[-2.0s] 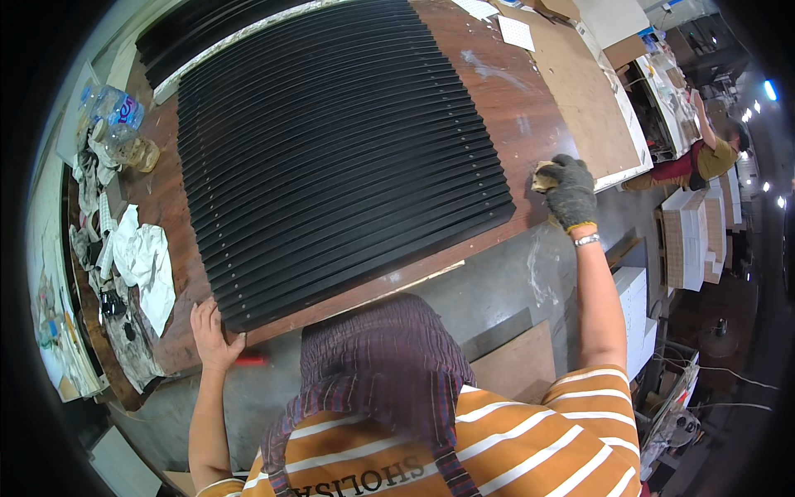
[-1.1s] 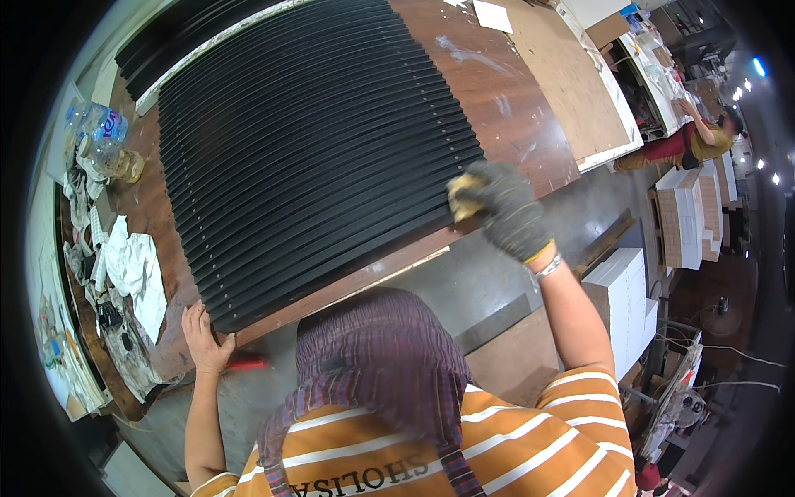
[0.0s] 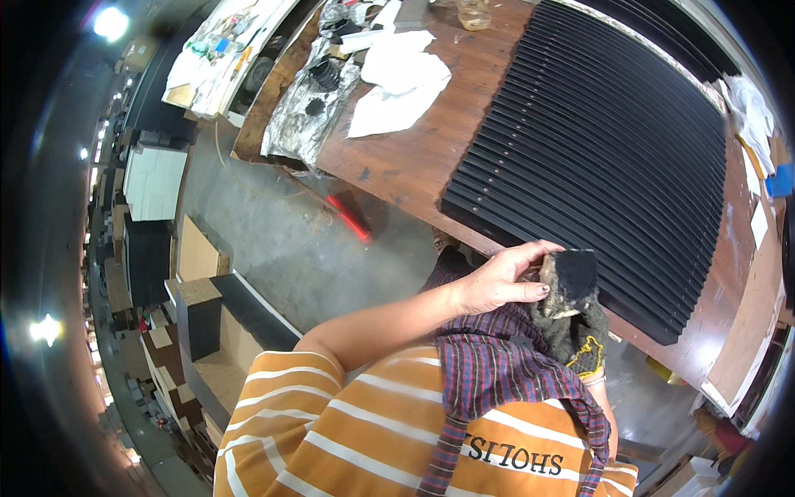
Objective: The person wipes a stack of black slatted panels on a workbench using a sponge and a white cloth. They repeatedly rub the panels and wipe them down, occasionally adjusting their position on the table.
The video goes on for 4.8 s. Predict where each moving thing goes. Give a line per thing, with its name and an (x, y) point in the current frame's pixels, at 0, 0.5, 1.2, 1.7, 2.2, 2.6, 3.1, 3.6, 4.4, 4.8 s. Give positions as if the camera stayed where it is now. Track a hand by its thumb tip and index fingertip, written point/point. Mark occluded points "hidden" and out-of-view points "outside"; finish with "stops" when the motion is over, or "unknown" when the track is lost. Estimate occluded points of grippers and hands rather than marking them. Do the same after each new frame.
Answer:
black-stained yellow sponge: (569, 281) (592, 226) (640, 264) (454, 132) (702, 264) (697, 244) (705, 233) (710, 224) (715, 223) (718, 222)
left hand: (542, 297)/(562, 254) (586, 243)/(595, 216) (621, 265)/(645, 267) (431, 145)/(466, 133) (691, 263)/(704, 259) (681, 239)/(700, 241) (582, 175)/(591, 163) (701, 217)/(718, 217) (529, 84)/(531, 77) (707, 221)/(719, 215)
right hand: (534, 317)/(544, 288) (662, 358)/(686, 359) (640, 320)/(677, 313) (643, 318)/(679, 308) (673, 318)/(676, 315) (675, 311)/(671, 309) (675, 308)/(672, 304) (671, 301)/(668, 297) (669, 312)/(672, 307) (669, 325)/(674, 319)

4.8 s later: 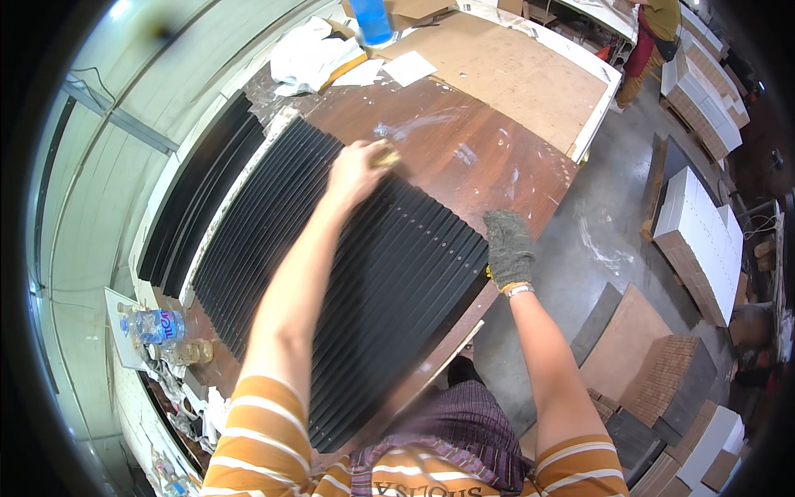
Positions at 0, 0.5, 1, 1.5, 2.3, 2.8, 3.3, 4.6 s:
black-stained yellow sponge: (386, 157) (350, 180) (312, 200) (276, 259) (400, 168) (240, 377) (368, 248) (286, 314)
left hand: (382, 175)/(380, 152) (352, 194)/(351, 177) (325, 206)/(317, 191) (270, 270)/(278, 256) (387, 177)/(399, 165) (241, 380)/(244, 366) (352, 265)/(364, 251) (284, 331)/(288, 318)

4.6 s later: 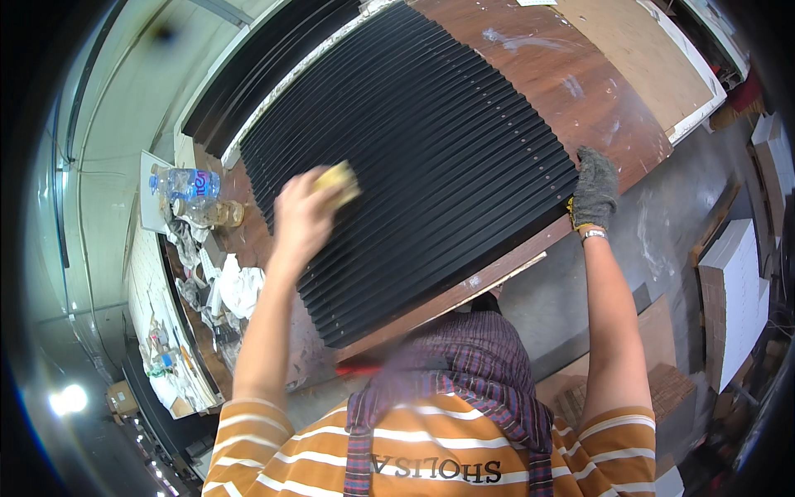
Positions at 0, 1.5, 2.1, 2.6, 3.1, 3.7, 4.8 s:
black-stained yellow sponge: (339, 184) (369, 301) (272, 332) (247, 297) (244, 307) (234, 321) (235, 310)
left hand: (332, 202)/(341, 188) (342, 311)/(358, 299) (245, 356)/(244, 353) (220, 342)/(220, 342) (213, 342)/(211, 341) (232, 347)/(231, 344) (237, 331)/(236, 332)
right hand: (583, 166)/(581, 151) (469, 214)/(458, 190) (270, 339)/(269, 321) (245, 295)/(249, 294) (245, 304)/(246, 306) (238, 328)/(233, 318) (237, 304)/(239, 311)

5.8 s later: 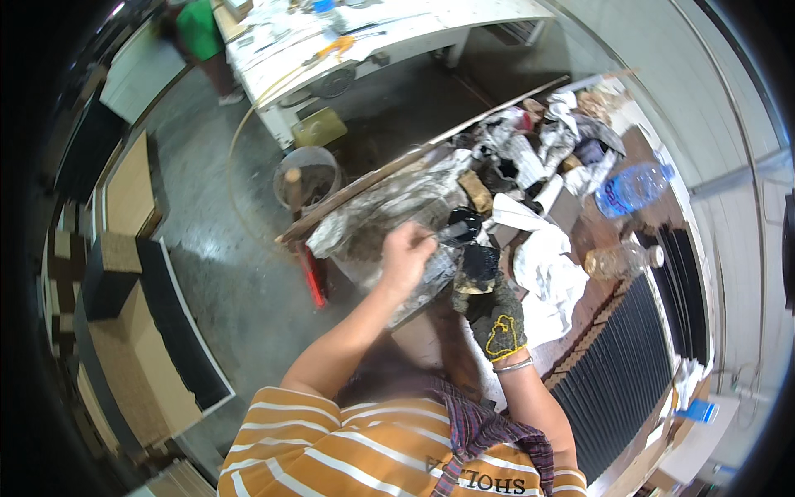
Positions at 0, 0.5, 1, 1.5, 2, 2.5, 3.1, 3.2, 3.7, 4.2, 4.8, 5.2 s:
black-stained yellow sponge: (478, 268) (493, 291) (488, 315) (518, 349) (566, 412) (557, 389) (386, 221) (391, 226) (488, 283) (609, 449) (563, 379) (589, 409)
left hand: (432, 239)/(431, 237) (430, 231)/(425, 220) (462, 334)/(481, 307) (505, 359)/(520, 320) (568, 410)/(573, 398) (558, 395)/(560, 371) (385, 233)/(382, 215) (386, 234)/(383, 217) (480, 293)/(480, 270) (604, 445)/(609, 449) (555, 378)/(562, 383) (582, 398)/(589, 406)
right hand: (480, 290)/(477, 278) (490, 315)/(486, 295) (483, 335)/(474, 316) (533, 421)/(524, 407) (576, 496)/(579, 493) (568, 487)/(571, 484) (571, 495)/(574, 490) (570, 496)/(572, 492) (564, 489)/(564, 486) stops

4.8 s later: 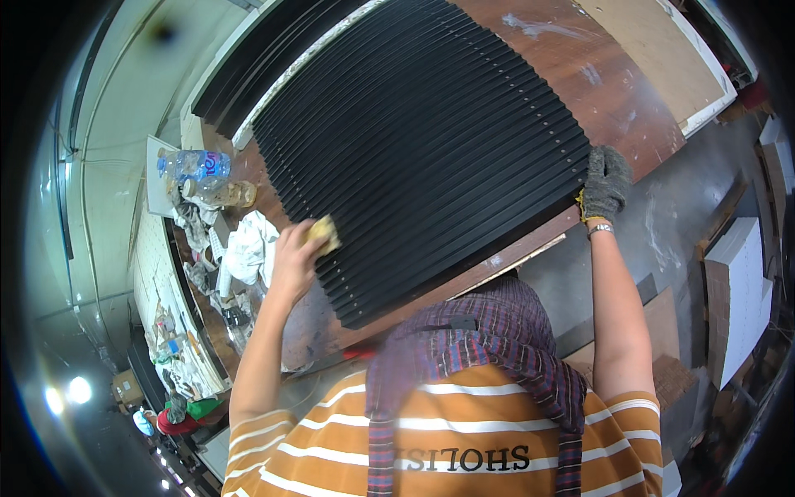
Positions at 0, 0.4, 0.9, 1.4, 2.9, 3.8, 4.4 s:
black-stained yellow sponge: (323, 235) (380, 176) (373, 167) (338, 204) (284, 249) (285, 293) (334, 273)
left hand: (315, 251)/(326, 236) (351, 200)/(367, 184) (343, 192)/(362, 177) (322, 224)/(338, 210) (289, 265)/(296, 247) (290, 307)/(296, 290) (334, 291)/(324, 271)
right hand: (592, 153)/(601, 152) (596, 153)/(604, 150) (595, 154)/(603, 152) (597, 154)/(605, 151) (605, 149)/(612, 147) (608, 150)/(614, 147) (611, 141)/(613, 131)

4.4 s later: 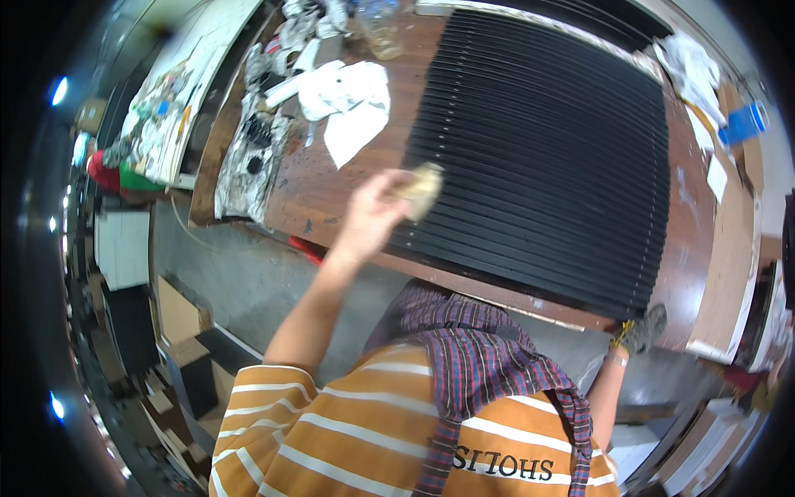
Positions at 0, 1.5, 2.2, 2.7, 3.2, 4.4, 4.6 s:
black-stained yellow sponge: (421, 191) (431, 119) (492, 95) (603, 146) (485, 92) (546, 118) (672, 140)
crumpled white cloth: (349, 106) (331, 97) (329, 97) (327, 98) (323, 101) (316, 104) (314, 103)
left hand: (407, 206)/(411, 180) (349, 133)/(354, 114) (346, 132)/(351, 113) (342, 135)/(348, 115) (333, 135)/(339, 115) (323, 138)/(330, 118) (322, 138)/(329, 119)
right hand: (652, 303)/(657, 298) (441, 135)/(436, 112) (487, 110)/(485, 90) (592, 146)/(598, 130) (488, 105)/(490, 93) (560, 136)/(565, 117) (656, 129)/(664, 132)

